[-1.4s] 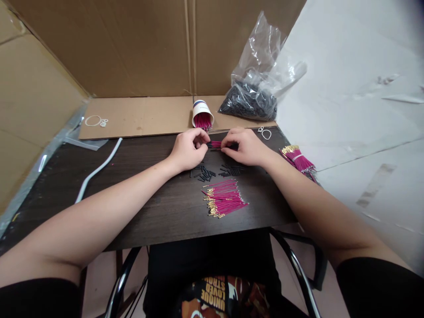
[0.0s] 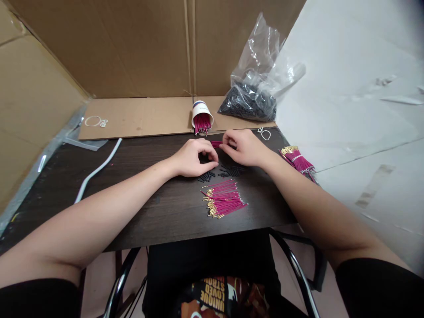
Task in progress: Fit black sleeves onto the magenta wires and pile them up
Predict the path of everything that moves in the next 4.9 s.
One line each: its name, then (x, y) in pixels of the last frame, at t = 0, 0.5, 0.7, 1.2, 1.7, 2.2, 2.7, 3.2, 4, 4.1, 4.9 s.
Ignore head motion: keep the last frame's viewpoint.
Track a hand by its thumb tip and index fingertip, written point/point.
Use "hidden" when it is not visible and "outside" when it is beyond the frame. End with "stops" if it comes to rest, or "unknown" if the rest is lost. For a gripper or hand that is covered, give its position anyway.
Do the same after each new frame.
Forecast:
magenta wire with gold tip: hidden hidden hidden (214, 184) (223, 167) (223, 143) (223, 144) (220, 144) (218, 145) (219, 145) (216, 147)
left hand: (215, 165)/(215, 165) (210, 174)/(210, 173) (211, 171)/(212, 171) (214, 167)/(213, 168) (211, 144)/(209, 147) (210, 143)/(209, 146) (213, 146)/(211, 146) (214, 146)/(211, 147) (213, 145)/(211, 146) (213, 145)/(211, 147) (205, 139)/(204, 142)
right hand: (221, 146)/(226, 147) (219, 183)/(221, 186) (221, 181)/(222, 184) (226, 180)/(228, 182) (228, 164)/(222, 165) (229, 147)/(230, 150) (230, 147)/(228, 150) (225, 148)/(225, 151) (223, 147)/(223, 149) (222, 147)/(221, 149) (221, 151)/(219, 152)

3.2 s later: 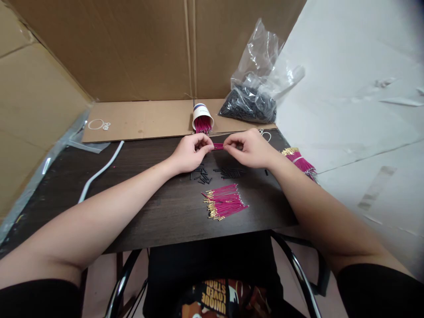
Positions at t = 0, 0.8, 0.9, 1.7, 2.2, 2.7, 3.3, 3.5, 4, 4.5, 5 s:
magenta wire with gold tip: hidden hidden hidden hidden hidden hidden hidden hidden (217, 152) (224, 147) (221, 147)
left hand: (214, 148)/(211, 149) (213, 147)/(211, 148) (213, 147)/(211, 149) (206, 141)/(204, 144) (209, 146)/(207, 148) (218, 171)/(219, 170) (216, 166)/(216, 168) stops
right hand: (226, 150)/(225, 153) (223, 149)/(223, 151) (222, 149)/(222, 151) (222, 153)/(219, 154) (220, 151)/(220, 151) (225, 166)/(231, 165) (218, 194)/(223, 198) (221, 192)/(223, 197) (227, 148)/(219, 154) (225, 145)/(220, 145) (226, 151)/(226, 152)

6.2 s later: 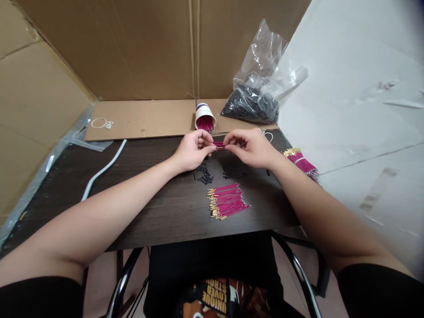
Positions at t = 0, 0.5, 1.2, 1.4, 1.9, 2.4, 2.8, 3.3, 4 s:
left hand: (215, 149)/(211, 143) (218, 153)/(213, 146) (218, 154)/(214, 145) (211, 150)/(209, 144) (211, 154)/(210, 151) (212, 156)/(211, 153) (222, 163)/(225, 162) (223, 169)/(225, 171) (218, 163)/(218, 165)
right hand: (227, 148)/(225, 149) (223, 152)/(223, 152) (226, 152)/(226, 153) (224, 153)/(224, 154) (221, 150)/(226, 149) (220, 148)/(222, 146) (228, 145)/(228, 146) (233, 164)/(234, 165) (227, 186)/(229, 189)

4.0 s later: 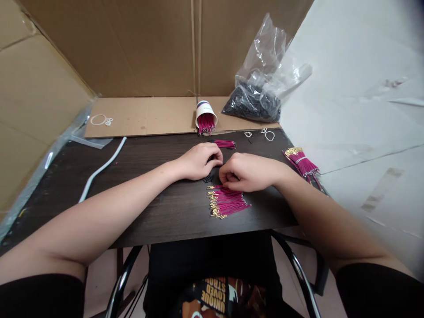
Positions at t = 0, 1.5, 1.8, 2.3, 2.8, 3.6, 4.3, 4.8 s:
magenta wire with gold tip: hidden hidden (220, 174) (230, 154) stops
left hand: (218, 162)/(219, 164) (220, 162)/(222, 161) (220, 155)/(220, 154) (220, 152)/(219, 149) (221, 153)/(219, 152) (223, 156)/(221, 155) (223, 154)/(217, 153) (224, 155)/(218, 152)
right hand: (228, 184)/(230, 188) (227, 185)/(229, 186) (232, 176)/(233, 178) (240, 158)/(240, 160) (241, 159)/(240, 161) (239, 162)/(238, 165) (235, 161)/(235, 163) (234, 160)/(235, 161)

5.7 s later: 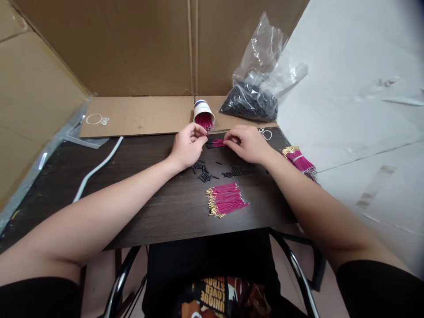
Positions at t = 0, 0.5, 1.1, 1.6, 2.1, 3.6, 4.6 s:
left hand: (206, 140)/(203, 135) (207, 141)/(204, 137) (212, 146)/(210, 144) (220, 149)/(216, 159) (217, 148)/(214, 149) (217, 146)/(216, 146) (218, 147)/(218, 149)
right hand: (225, 142)/(226, 144) (226, 140)/(227, 142) (229, 148)/(230, 151) (223, 148)/(222, 151) (223, 182)/(231, 175) (232, 144)/(230, 148) (231, 146)/(229, 149)

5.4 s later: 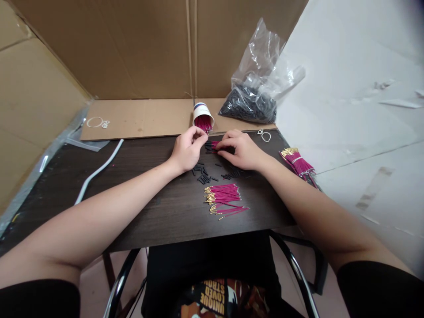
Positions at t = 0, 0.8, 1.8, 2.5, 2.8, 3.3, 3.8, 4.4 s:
left hand: (207, 137)/(205, 139) (210, 145)/(208, 146) (215, 159)/(215, 162) (215, 148)/(217, 146) (216, 148)/(218, 147) stops
right hand: (220, 152)/(216, 152) (222, 148)/(226, 148) (221, 189)/(223, 191) (231, 152)/(228, 154) (231, 149)/(228, 152) (230, 149)/(228, 151) (226, 150)/(224, 153) (225, 151)/(223, 153)

